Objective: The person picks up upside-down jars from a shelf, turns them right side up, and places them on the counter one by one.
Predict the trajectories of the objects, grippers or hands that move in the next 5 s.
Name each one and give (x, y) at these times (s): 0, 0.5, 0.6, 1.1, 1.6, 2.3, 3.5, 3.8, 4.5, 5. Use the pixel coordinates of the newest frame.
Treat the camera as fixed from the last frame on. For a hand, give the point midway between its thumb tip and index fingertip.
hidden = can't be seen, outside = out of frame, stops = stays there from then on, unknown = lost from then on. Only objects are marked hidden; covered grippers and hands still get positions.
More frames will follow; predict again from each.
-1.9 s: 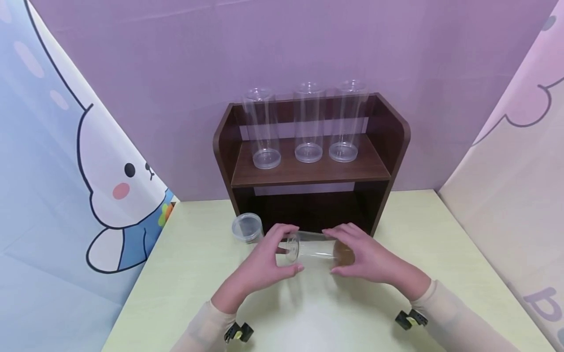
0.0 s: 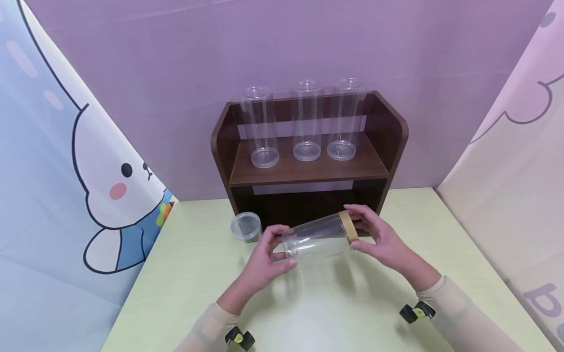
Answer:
clear jar with tan lid: (320, 238) (322, 239) (323, 239) (326, 241) (324, 246) (322, 251) (322, 252) (319, 251) (314, 252) (306, 248)
left hand: (291, 247) (295, 251) (297, 252) (304, 257) (307, 262) (312, 264) (295, 265) (283, 273) (232, 272) (220, 254)
right hand: (346, 226) (346, 227) (347, 226) (342, 224) (333, 226) (326, 231) (318, 237) (314, 236) (308, 237) (298, 235)

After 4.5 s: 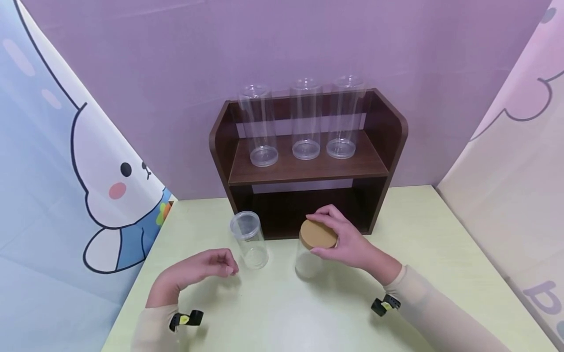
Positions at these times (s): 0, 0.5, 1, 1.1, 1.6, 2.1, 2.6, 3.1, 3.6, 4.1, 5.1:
clear jar with tan lid: (314, 250) (305, 247) (294, 245) (292, 245) (287, 242) stops
left hand: (232, 271) (220, 253) (216, 234) (215, 230) (215, 226) stops
right hand: (307, 236) (298, 234) (286, 231) (284, 231) (277, 229) (276, 229) (274, 232) (274, 233) (274, 232) (282, 229) (385, 195)

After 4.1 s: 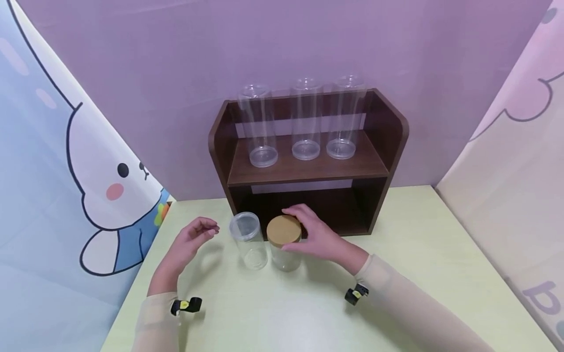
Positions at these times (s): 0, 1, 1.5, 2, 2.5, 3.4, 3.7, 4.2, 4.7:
left hand: (214, 228) (214, 226) (216, 226) (215, 227) (212, 223) (246, 172) (253, 150) (254, 134) (257, 134)
right hand: (282, 230) (385, 196) (386, 186) stops

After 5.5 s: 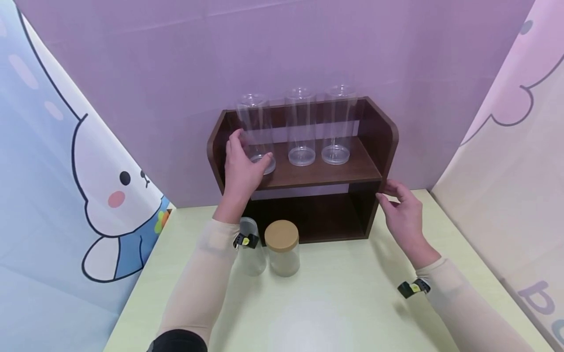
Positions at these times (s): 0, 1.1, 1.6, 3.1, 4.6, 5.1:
tall clear plastic jar with clear lid: (257, 134) (265, 153) (271, 166) (288, 207) (305, 235) (310, 243)
left hand: (254, 141) (262, 161) (270, 174) (286, 215) (301, 245) (306, 251)
right hand: (378, 188) (378, 189) (378, 189) (378, 190) (377, 192) (335, 214)

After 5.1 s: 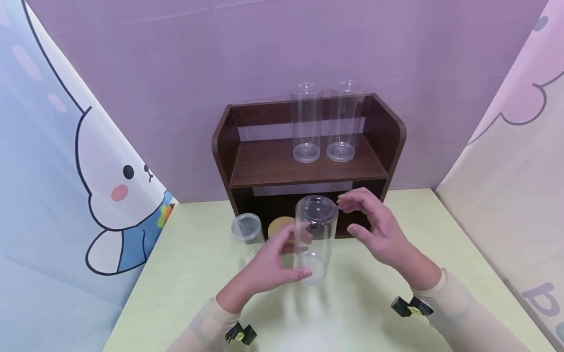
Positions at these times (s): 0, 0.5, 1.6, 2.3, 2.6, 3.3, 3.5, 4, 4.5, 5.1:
tall clear plastic jar with clear lid: (314, 241) (319, 245) (324, 249) (318, 243) (311, 238) (302, 234) (301, 234) (299, 236) (297, 238) (296, 240)
left hand: (310, 249) (313, 254) (314, 259) (299, 252) (291, 247) (273, 233) (273, 229) (272, 222) (280, 218) (289, 218)
right hand: (341, 213) (335, 215) (326, 230) (336, 222) (338, 220) (336, 233) (333, 237) (328, 243) (319, 254) (315, 259)

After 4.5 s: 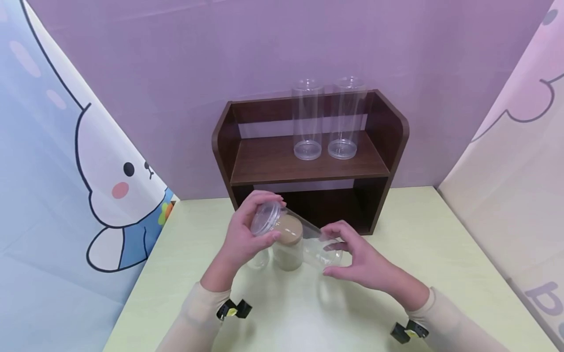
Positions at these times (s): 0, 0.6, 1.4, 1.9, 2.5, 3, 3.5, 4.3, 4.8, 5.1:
tall clear plastic jar with clear lid: (298, 237) (297, 238) (301, 241) (303, 242) (306, 245) (306, 245) (311, 247) (321, 240) (321, 230) (322, 228)
left hand: (280, 216) (290, 216) (304, 223) (309, 227) (313, 232) (309, 231) (285, 227) (227, 212) (222, 214) (221, 214)
right hand: (320, 252) (316, 258) (313, 249) (310, 248) (309, 251) (308, 252) (314, 253) (323, 243) (323, 233) (323, 230)

